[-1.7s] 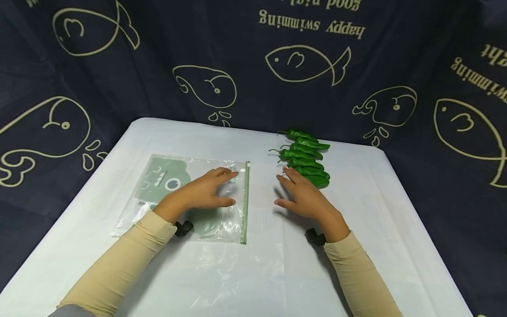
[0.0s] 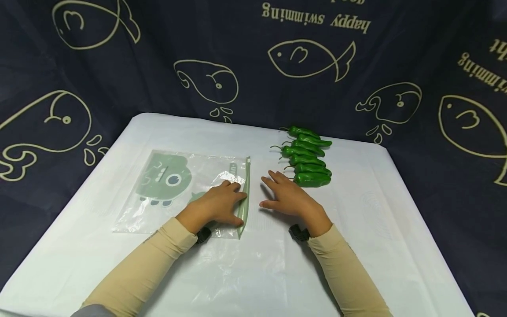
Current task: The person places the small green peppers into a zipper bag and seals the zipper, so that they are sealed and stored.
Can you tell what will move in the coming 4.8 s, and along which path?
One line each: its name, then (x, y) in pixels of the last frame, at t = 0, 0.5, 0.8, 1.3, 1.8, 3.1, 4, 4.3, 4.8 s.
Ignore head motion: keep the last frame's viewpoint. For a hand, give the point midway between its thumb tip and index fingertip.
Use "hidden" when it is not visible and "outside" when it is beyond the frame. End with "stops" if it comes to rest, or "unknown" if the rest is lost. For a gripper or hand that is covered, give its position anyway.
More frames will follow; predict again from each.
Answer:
clear zipper bag with green cartoon print: (189, 194) (189, 193) (189, 193) (189, 193) (190, 185) (192, 178) stops
left hand: (245, 210) (245, 210) (244, 210) (244, 212) (245, 207) (245, 193) (240, 187) (237, 182) (232, 178)

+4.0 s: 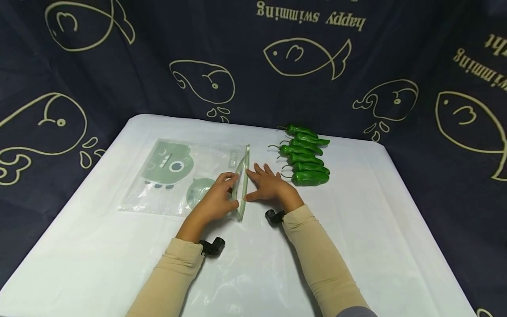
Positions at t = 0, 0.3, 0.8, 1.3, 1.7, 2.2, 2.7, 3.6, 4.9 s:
left hand: (238, 187) (234, 182) (230, 178) (225, 174) (230, 177) stops

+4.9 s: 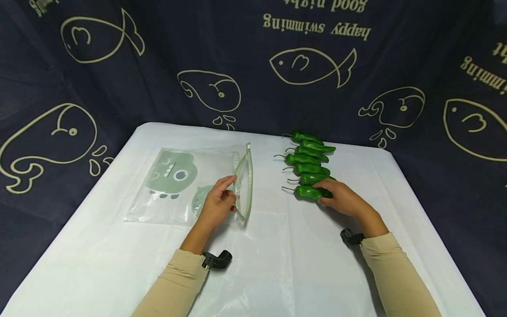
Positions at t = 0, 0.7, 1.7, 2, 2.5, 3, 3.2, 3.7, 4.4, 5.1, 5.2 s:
small green pepper: (312, 193) (304, 191) (282, 191) (272, 192) (262, 195) (256, 202) (253, 205) (248, 206) (242, 208) stops
right hand: (318, 195) (308, 194) (286, 195) (276, 196) (265, 198) (256, 205) (253, 207) (250, 209) stops

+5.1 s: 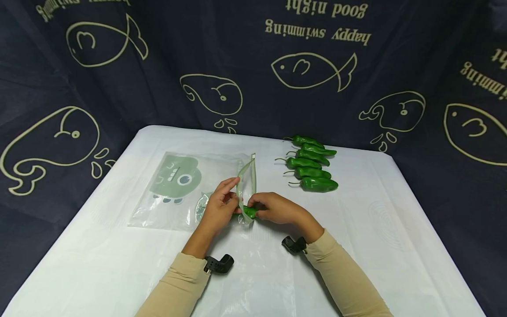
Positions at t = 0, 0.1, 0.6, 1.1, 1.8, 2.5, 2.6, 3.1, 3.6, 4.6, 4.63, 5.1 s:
small green pepper: (241, 212) (240, 212) (237, 213) (230, 216) (225, 215) stops
right hand: (252, 212) (251, 212) (251, 214) (248, 215) (250, 211) (288, 184) (292, 183) (312, 183) (322, 185) stops

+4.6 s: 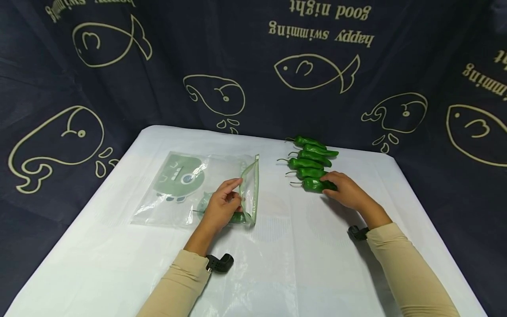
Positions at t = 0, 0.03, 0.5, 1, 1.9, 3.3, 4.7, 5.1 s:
small green pepper: (320, 185) (320, 185) (319, 186) (317, 187) (306, 188) (271, 197) (257, 204) (253, 204)
right hand: (324, 187) (324, 187) (323, 187) (321, 189) (309, 190) (274, 200) (260, 205) (258, 205)

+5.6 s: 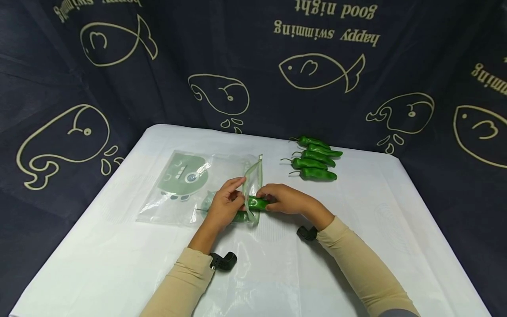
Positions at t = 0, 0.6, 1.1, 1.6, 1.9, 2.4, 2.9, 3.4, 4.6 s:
small green pepper: (254, 204) (250, 204) (246, 204) (242, 203) (238, 203) (235, 202) stops
right hand: (261, 204) (259, 204) (257, 205) (255, 205) (254, 205) (253, 204) (274, 181) (308, 172) (323, 174)

